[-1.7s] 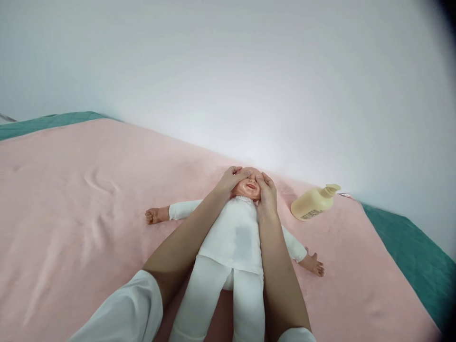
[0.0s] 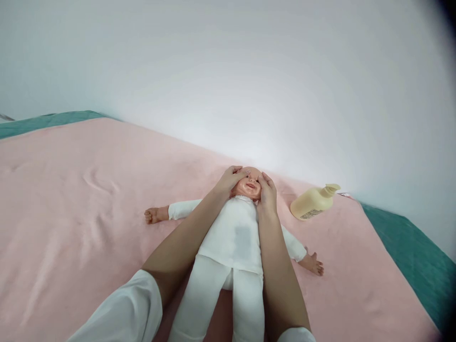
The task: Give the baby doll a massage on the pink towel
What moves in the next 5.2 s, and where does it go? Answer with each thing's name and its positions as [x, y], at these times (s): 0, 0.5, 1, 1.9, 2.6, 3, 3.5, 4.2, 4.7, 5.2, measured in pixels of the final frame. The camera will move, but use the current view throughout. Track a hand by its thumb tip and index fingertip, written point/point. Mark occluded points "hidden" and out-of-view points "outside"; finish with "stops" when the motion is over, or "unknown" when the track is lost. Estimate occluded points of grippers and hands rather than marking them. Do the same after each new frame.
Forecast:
left hand: [250, 170]/[245, 168] [247, 170]/[244, 169] [247, 167]/[245, 170] [247, 170]/[244, 168] [248, 169]/[244, 168] [249, 170]/[244, 168] [245, 170]/[243, 168] [244, 170]/[244, 168] [242, 170]/[243, 167] [249, 193]/[242, 170]
right hand: [259, 176]/[262, 173] [261, 179]/[262, 173] [261, 176]/[262, 173] [260, 178]/[262, 173] [260, 178]/[262, 173] [259, 176]/[262, 173] [262, 179]/[262, 173] [262, 181]/[262, 173] [264, 177]/[263, 173] [248, 194]/[264, 180]

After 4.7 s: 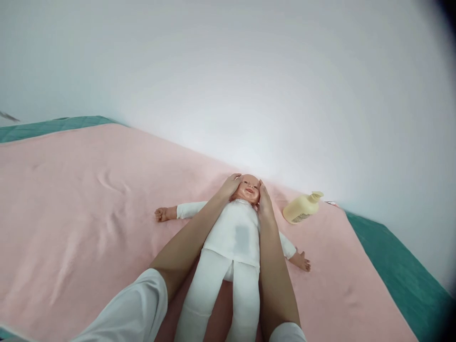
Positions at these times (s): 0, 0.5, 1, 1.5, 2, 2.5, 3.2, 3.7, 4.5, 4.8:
left hand: [242, 177]/[243, 174] [249, 197]/[242, 177] [245, 197]/[241, 178] [242, 196]/[238, 178] [241, 190]/[239, 178] [246, 196]/[240, 178] [241, 191]/[239, 177] [245, 195]/[240, 177] [244, 196]/[240, 177] [241, 190]/[240, 177]
right hand: [262, 183]/[260, 180] [247, 198]/[261, 186] [247, 198]/[261, 187] [249, 198]/[260, 187] [254, 198]/[261, 188] [248, 199]/[261, 188] [255, 197]/[261, 188] [252, 197]/[262, 188] [251, 198]/[261, 188] [255, 197]/[261, 188]

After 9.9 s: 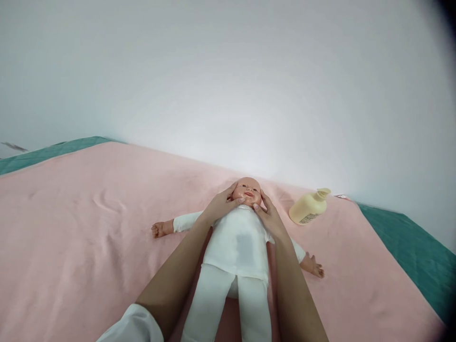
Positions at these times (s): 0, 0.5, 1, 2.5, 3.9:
left hand: [243, 198]/[237, 181] [247, 203]/[238, 181] [244, 200]/[238, 181] [246, 203]/[238, 182] [287, 178]/[283, 196]
right hand: [254, 202]/[260, 189] [249, 203]/[261, 190] [251, 202]/[261, 189] [249, 203]/[261, 189] [332, 204]/[330, 189]

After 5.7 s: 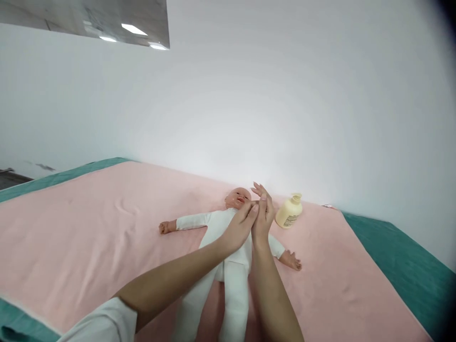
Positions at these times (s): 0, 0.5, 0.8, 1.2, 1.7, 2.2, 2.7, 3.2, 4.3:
left hand: [260, 207]/[267, 208] [239, 207]/[237, 187] unknown

